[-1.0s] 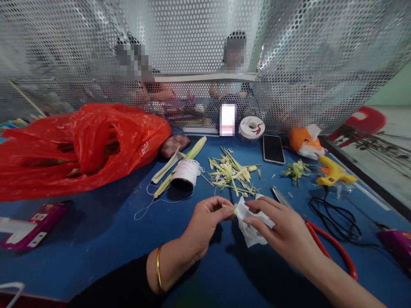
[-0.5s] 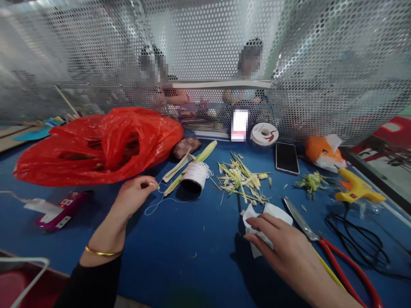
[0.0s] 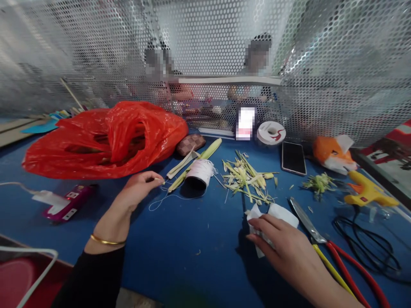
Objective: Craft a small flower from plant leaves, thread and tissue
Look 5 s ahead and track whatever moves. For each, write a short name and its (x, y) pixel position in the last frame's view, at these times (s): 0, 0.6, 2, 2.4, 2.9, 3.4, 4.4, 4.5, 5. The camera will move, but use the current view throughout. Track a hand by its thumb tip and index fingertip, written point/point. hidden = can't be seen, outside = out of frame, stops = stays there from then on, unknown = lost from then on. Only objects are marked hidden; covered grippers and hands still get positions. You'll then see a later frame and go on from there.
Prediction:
white tissue: (268, 220) (276, 217) (284, 239) stops
small rolled leaf bud: (162, 182) (177, 194) (191, 179) (162, 173) (154, 172) (143, 199) (218, 257) (220, 255) (224, 247)
red and yellow scissors: (325, 245) (325, 245) (325, 245) (325, 245) (325, 245) (325, 245) (321, 244) (322, 243) outside
length of white thread: (159, 202) hidden (190, 239) (170, 218) (184, 249) (201, 247) (246, 254) (248, 253) (248, 248)
left hand: (165, 182)/(164, 183) (182, 195)/(180, 196) (189, 179)/(188, 179) (156, 172)/(158, 170) (154, 173)/(152, 170) (150, 198)/(151, 202) (228, 263)/(223, 259) (228, 260)/(223, 256) (231, 248)/(223, 247)
right hand: (252, 233)/(249, 227) (247, 234)/(245, 230) (228, 248)/(219, 215) (195, 204)/(194, 194) (267, 303)/(247, 275) (315, 290)/(301, 259) (337, 272)/(334, 251) (340, 271)/(338, 246) outside/(320, 281)

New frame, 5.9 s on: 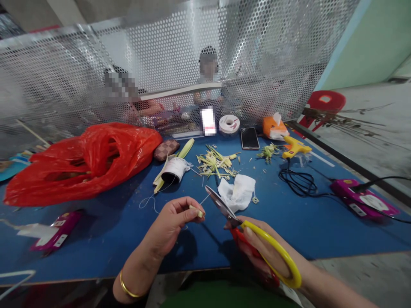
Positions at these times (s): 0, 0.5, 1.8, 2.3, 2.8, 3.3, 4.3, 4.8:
white tissue: (238, 192) (238, 192) (230, 199) stops
small rolled leaf bud: (198, 213) (160, 193) (175, 208) (190, 216) (152, 199) (209, 173) (202, 171) (201, 170)
red and yellow scissors: (243, 228) (286, 197) (281, 193) stops
length of white thread: (204, 200) (177, 211) (185, 195) (199, 205) (179, 207) (159, 211) stops
cross-shaped leaf craft: (216, 165) (216, 165) (216, 165) (216, 165) (216, 165) (220, 163) (206, 162) (209, 166)
left hand: (203, 211)/(199, 213) (165, 194)/(163, 196) (180, 210)/(175, 214) (195, 218)/(192, 220) (159, 200)/(156, 205) (214, 171)/(211, 172) (211, 170)/(211, 172) (214, 172)/(213, 172)
right hand: (241, 223)/(226, 230) (283, 203)/(286, 187) (225, 190)/(217, 182) (200, 200)/(201, 203) (212, 192)/(209, 192) (220, 170)/(222, 175) (229, 168)/(221, 159) (216, 173)/(212, 174)

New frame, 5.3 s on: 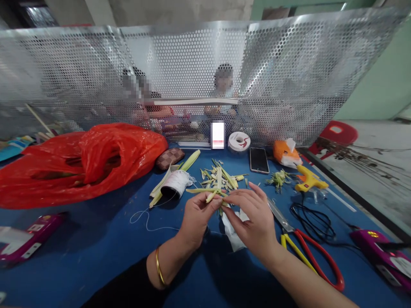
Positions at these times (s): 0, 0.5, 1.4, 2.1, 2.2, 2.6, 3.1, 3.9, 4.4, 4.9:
small rolled leaf bud: (211, 196) (212, 197) (217, 206) (223, 209) (225, 209) (221, 209) (219, 208) (226, 213) (230, 216) (229, 215)
cross-shaped leaf craft: (218, 192) (219, 192) (225, 197) (227, 199) (228, 199) (228, 197) (228, 197) (229, 195) (221, 194) (215, 194)
left hand: (224, 200)/(222, 199) (222, 197)/(224, 196) (218, 198)/(224, 215) (229, 201)/(228, 196) (229, 200)/(229, 197) (227, 201)/(227, 198) (229, 202)/(231, 203) (229, 201)/(229, 201) (221, 194)/(224, 197) (218, 193)/(221, 201)
right hand: (226, 204)/(224, 204) (227, 204)/(225, 203) (228, 200)/(230, 199) (228, 196)/(229, 197) (228, 196)/(228, 197) (230, 197)/(231, 197) (230, 198)/(231, 197) (231, 197)/(232, 199) (230, 213)/(233, 216) (228, 213)/(232, 215)

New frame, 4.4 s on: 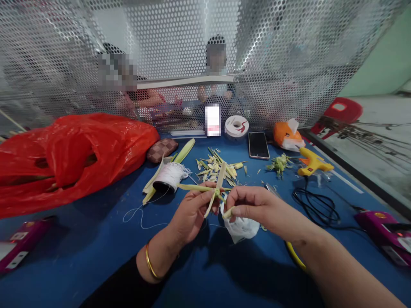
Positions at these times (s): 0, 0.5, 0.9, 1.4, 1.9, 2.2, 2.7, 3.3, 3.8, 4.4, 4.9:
small rolled leaf bud: (228, 213) (227, 211) (227, 208) (234, 192) (237, 192) (227, 200) (233, 191) (243, 178) (241, 193) (233, 201) (239, 183)
cross-shaped leaf craft: (216, 191) (210, 190) (210, 191) (217, 195) (220, 200) (225, 205) (224, 195) (235, 214) (237, 225) (241, 242) (237, 217)
left hand: (217, 189)/(221, 191) (213, 188)/(218, 196) (213, 184)/(219, 192) (221, 193)/(223, 195) (225, 196)/(225, 201) (230, 205)/(227, 207) (226, 195)/(227, 205) (236, 210)/(239, 213) (237, 220)/(242, 227) (242, 240)/(244, 245) (238, 216)/(239, 217)
right hand: (228, 210)/(231, 212) (226, 210)/(230, 210) (227, 207)/(230, 206) (234, 189)/(236, 192) (238, 188)/(239, 192) (229, 195)/(232, 198) (236, 188)/(237, 191) (245, 181)/(247, 181) (244, 192)/(243, 192) (237, 195)/(239, 198) (247, 183)/(247, 185)

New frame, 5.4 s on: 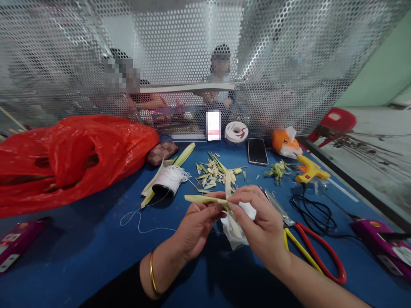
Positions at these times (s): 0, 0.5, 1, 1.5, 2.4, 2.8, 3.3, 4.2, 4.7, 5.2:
small rolled leaf bud: (227, 204) hidden hidden hidden (218, 198) (218, 197) (219, 197) (223, 201) (223, 203) (225, 209)
cross-shaped leaf craft: (227, 204) (223, 204) (222, 204) (219, 201) (220, 202) (218, 200) (219, 202) (221, 204) stops
left hand: (224, 204)/(222, 195) (230, 213)/(224, 199) (226, 206)/(222, 201) (225, 205)/(220, 202) (223, 203)/(222, 202) (222, 203)/(222, 201) (223, 200)/(222, 203) (228, 204)/(225, 205) (228, 208)/(227, 207) (226, 206)/(224, 205)
right hand: (233, 203)/(230, 205) (230, 203)/(229, 207) (229, 204)/(228, 208) (226, 203)/(229, 206) (229, 201)/(233, 199) (227, 201)/(222, 200) (230, 201)/(225, 207) (232, 204)/(231, 206) (233, 203)/(232, 208) (232, 199)/(232, 193)

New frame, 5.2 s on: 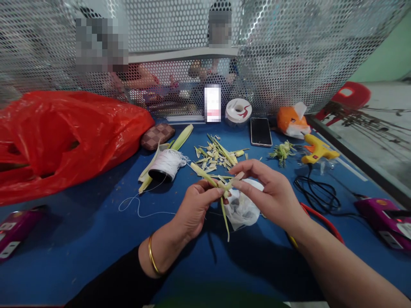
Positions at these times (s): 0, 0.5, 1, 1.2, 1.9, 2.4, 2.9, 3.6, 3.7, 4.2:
small rolled leaf bud: (226, 192) (223, 185) (230, 204) (230, 200) (232, 200) (227, 188) (224, 186) (226, 188) (226, 190) (226, 192)
cross-shaped leaf craft: (222, 188) (222, 187) (225, 200) (228, 201) (229, 200) (224, 189) (221, 187) (223, 188) stops
left hand: (228, 190)/(225, 189) (227, 191)/(223, 186) (221, 204)/(225, 209) (222, 202)/(228, 208) (224, 200)/(230, 203) (228, 195)/(227, 189) (228, 192)/(223, 188) (228, 184)/(228, 187) (228, 185)/(228, 184) (229, 190)/(226, 188)
right hand: (235, 182)/(235, 175) (230, 187)/(233, 190) (236, 205)/(232, 197) (234, 199)/(236, 201) (236, 193)/(235, 199) (238, 188)/(233, 194) (234, 187)/(231, 194) (233, 185)/(234, 193) (233, 186)/(234, 194) (228, 187)/(233, 195)

